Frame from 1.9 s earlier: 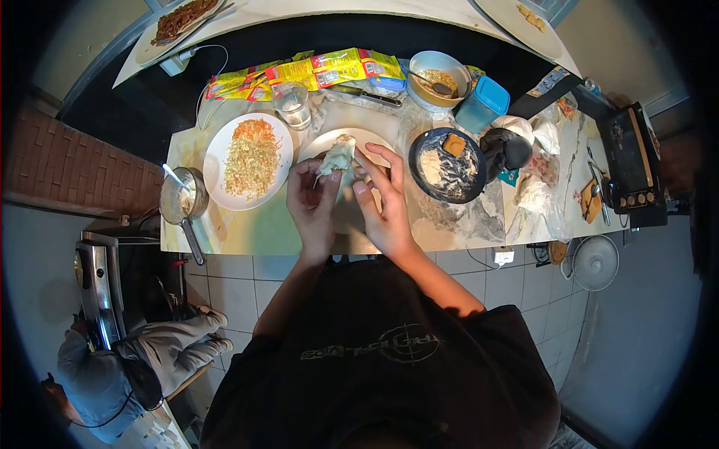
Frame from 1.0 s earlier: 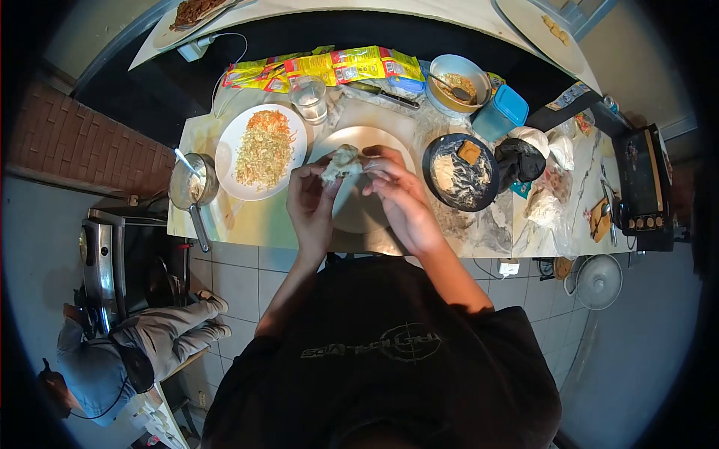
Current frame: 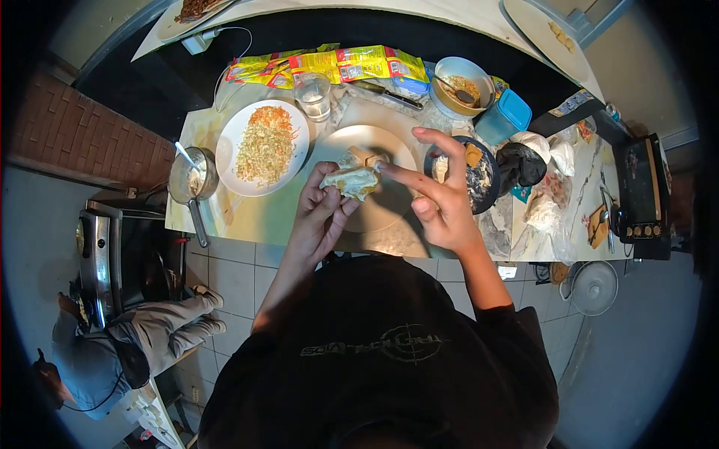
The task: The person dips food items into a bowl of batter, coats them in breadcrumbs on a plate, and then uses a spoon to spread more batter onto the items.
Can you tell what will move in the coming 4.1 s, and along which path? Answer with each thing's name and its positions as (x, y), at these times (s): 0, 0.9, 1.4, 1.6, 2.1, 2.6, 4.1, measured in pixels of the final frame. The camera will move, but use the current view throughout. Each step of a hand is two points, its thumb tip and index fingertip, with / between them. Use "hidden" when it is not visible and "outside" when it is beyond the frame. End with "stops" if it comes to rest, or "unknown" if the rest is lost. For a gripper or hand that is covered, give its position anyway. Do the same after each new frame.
batter-coated stuffed tofu piece: (352, 181) (322, 168) (353, 171) (367, 179) (358, 220) (252, 250) (175, 177)
left hand: (332, 186)/(338, 165) (311, 185)/(299, 169) (343, 186)/(335, 169) (359, 190)/(351, 175) (354, 237)/(343, 223) (251, 269)/(240, 261) (160, 213)/(156, 209)
right hand: (412, 200)/(387, 166) (448, 187)/(454, 162) (493, 211)/(494, 194) (504, 210)/(506, 198) (502, 185)/(503, 172) (401, 198)/(393, 183) (187, 174)/(178, 144)

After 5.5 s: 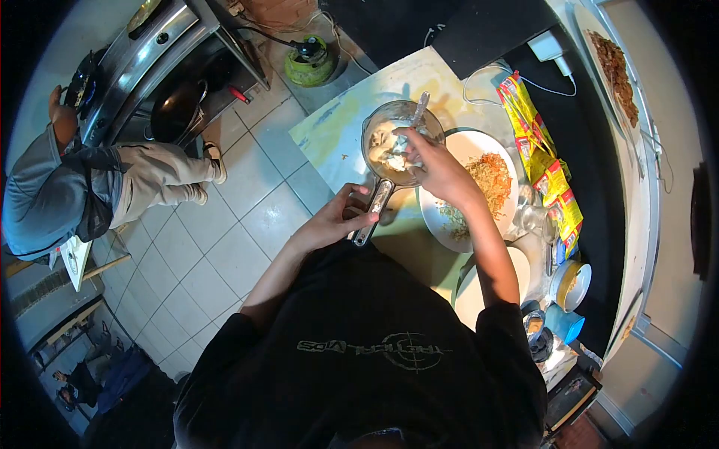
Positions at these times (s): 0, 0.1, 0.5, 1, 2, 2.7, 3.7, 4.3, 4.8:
metal batter spoon: (417, 116) (417, 116) (414, 122) (421, 138) (440, 159) (416, 175) (410, 166) (424, 164) (417, 172)
left hand: (376, 214)/(369, 191) (379, 214)/(370, 192) (384, 220)/(377, 200) stops
right hand: (413, 169)/(398, 132) (413, 164)/(402, 128) (426, 126)/(431, 99) (431, 122)/(431, 110) (467, 147)/(462, 149) (424, 202)/(420, 189) (418, 178)/(419, 168) (435, 170)/(434, 165) (427, 183)/(429, 174)

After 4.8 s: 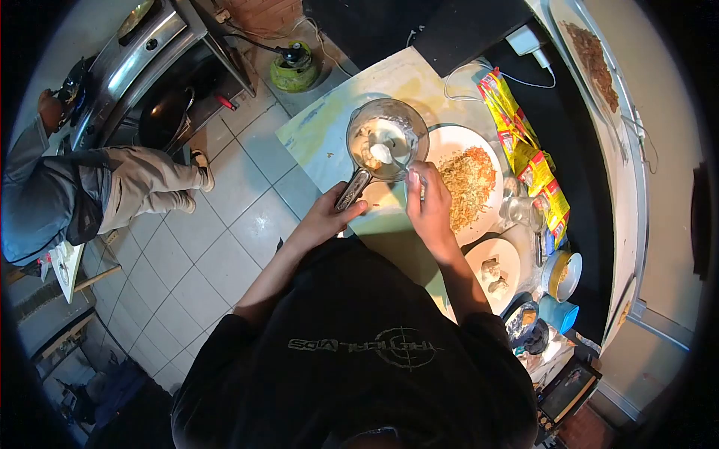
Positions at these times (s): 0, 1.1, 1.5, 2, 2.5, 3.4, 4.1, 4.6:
small saucepan of batter: (388, 140) (387, 141) (388, 140) (395, 141) (399, 144) (402, 148) (400, 148) (395, 150)
metal batter spoon: (401, 166) (399, 187) (408, 166) (409, 172) (410, 165) (407, 162) (417, 178) (408, 177)
left hand: (369, 201)/(359, 196) (369, 201)/(359, 195) (368, 200)/(359, 191) (373, 201)/(355, 190) (378, 208)/(357, 194) (377, 210)/(353, 206) stops
right hand: (411, 174)/(412, 165) (415, 200)/(410, 193) (419, 176)/(419, 168) (417, 177)/(417, 172) (430, 163)/(424, 164) (436, 158)/(425, 160) (422, 194)/(425, 186) (414, 188)/(414, 181)

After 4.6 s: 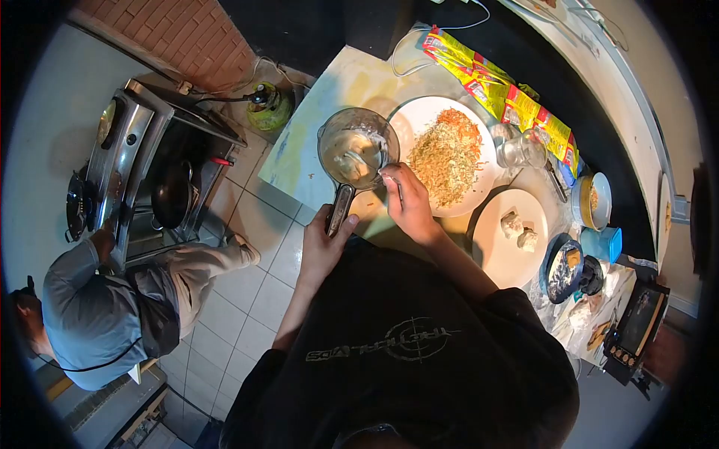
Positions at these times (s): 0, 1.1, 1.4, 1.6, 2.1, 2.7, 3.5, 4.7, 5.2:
batter-coated stuffed tofu piece: (352, 166) (361, 162) (363, 158) (366, 156) (420, 162) (493, 209) (500, 247) (505, 253) (505, 255)
small saucepan of batter: (358, 149) (369, 137) (369, 130) (373, 129) (420, 154) (499, 208) (491, 190) (495, 214) (497, 227)
metal batter spoon: (376, 169) (402, 162) (401, 174) (401, 169) (449, 180) (490, 213) (496, 257) (508, 264) (530, 267)
left hand: (354, 214)/(341, 217) (355, 215)/(349, 216) (352, 215)/(347, 216) (355, 209)/(351, 210) (378, 226)/(375, 224) (457, 263)/(445, 265) (453, 245)/(439, 245) (451, 262)/(440, 264) (456, 277)/(443, 276)
right hand: (387, 177)/(384, 171) (434, 160)/(428, 161) (427, 193)/(426, 188) (427, 185)/(426, 184) (506, 194)/(495, 193) (564, 255)/(555, 252) (543, 284)/(536, 281) (538, 302)/(537, 297) (573, 321)/(569, 312)

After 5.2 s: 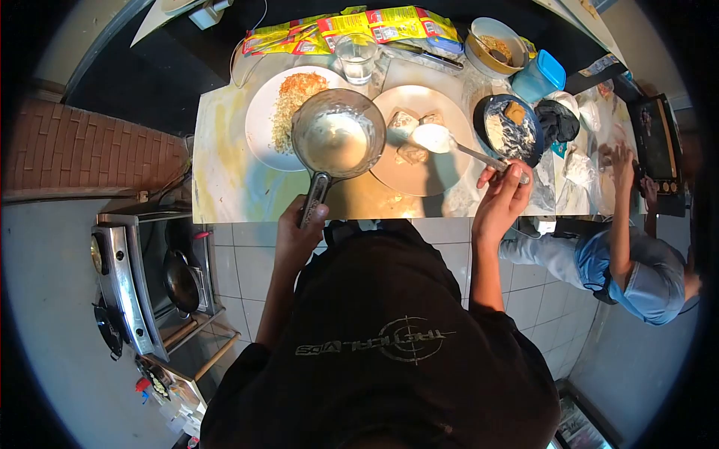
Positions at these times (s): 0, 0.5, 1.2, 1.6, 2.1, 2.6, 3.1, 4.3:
small saucepan of batter: (338, 135) (359, 138) (362, 120) (363, 129) (372, 126) (373, 129) (302, 160) (180, 209)
metal batter spoon: (470, 152) (402, 148) (366, 107) (366, 107) (366, 107) (366, 107) (366, 107) (253, 159)
golden-brown square tofu piece: (515, 112) (515, 112) (514, 112) (513, 112) (509, 118) (519, 111) (298, 186) (125, 224)
left hand: (326, 202)/(322, 209) (342, 212)/(336, 215) (359, 198)/(352, 206) (363, 204)/(358, 212) (370, 203)/(364, 211) (371, 207)/(363, 208) (323, 238)/(315, 238) (211, 269)/(218, 269)
right hand: (518, 164)/(506, 158) (431, 145)/(437, 130) (514, 107)/(528, 116) (509, 109)/(522, 114) (504, 117)/(517, 111) (511, 113)/(521, 105) (310, 189)/(304, 161) (179, 196)/(171, 196)

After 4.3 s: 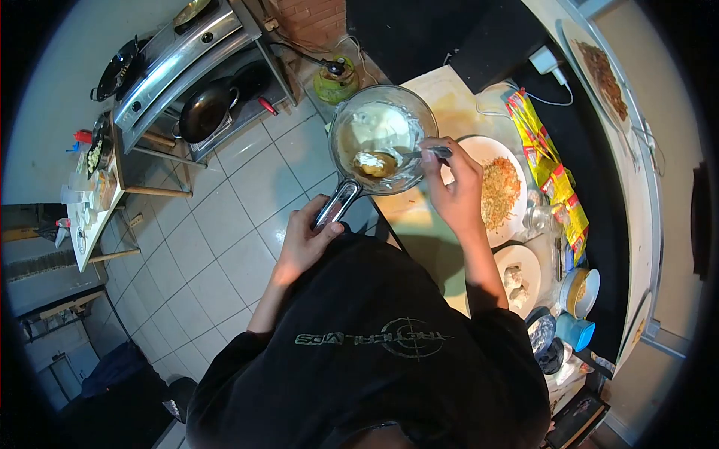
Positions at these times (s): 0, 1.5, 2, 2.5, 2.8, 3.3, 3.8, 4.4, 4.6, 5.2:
small saucepan of batter: (383, 139) (410, 133) (402, 124) (412, 120) (413, 130) (411, 122) (418, 121) (412, 123) (407, 130) (413, 129)
metal batter spoon: (416, 154) (418, 149) (445, 159) (449, 153) (428, 148) (452, 182) (422, 171) (439, 151) (439, 153) (466, 164)
left hand: (346, 222)/(334, 215) (374, 199)/(356, 185) (359, 190)/(347, 185) (362, 195)/(352, 175) (369, 201)/(357, 175) (358, 192)/(354, 179) (356, 193)/(357, 178) (369, 192)/(354, 173) (366, 194)/(353, 181) (367, 192)/(355, 183)
right hand: (426, 155)/(424, 145) (438, 129)/(436, 127) (463, 143)/(458, 139) (466, 139)/(461, 131) (442, 131)/(440, 126) (462, 164)/(459, 158) (446, 183)/(440, 166) (453, 131)/(449, 127) (456, 131)/(453, 134) (503, 138)/(493, 139)

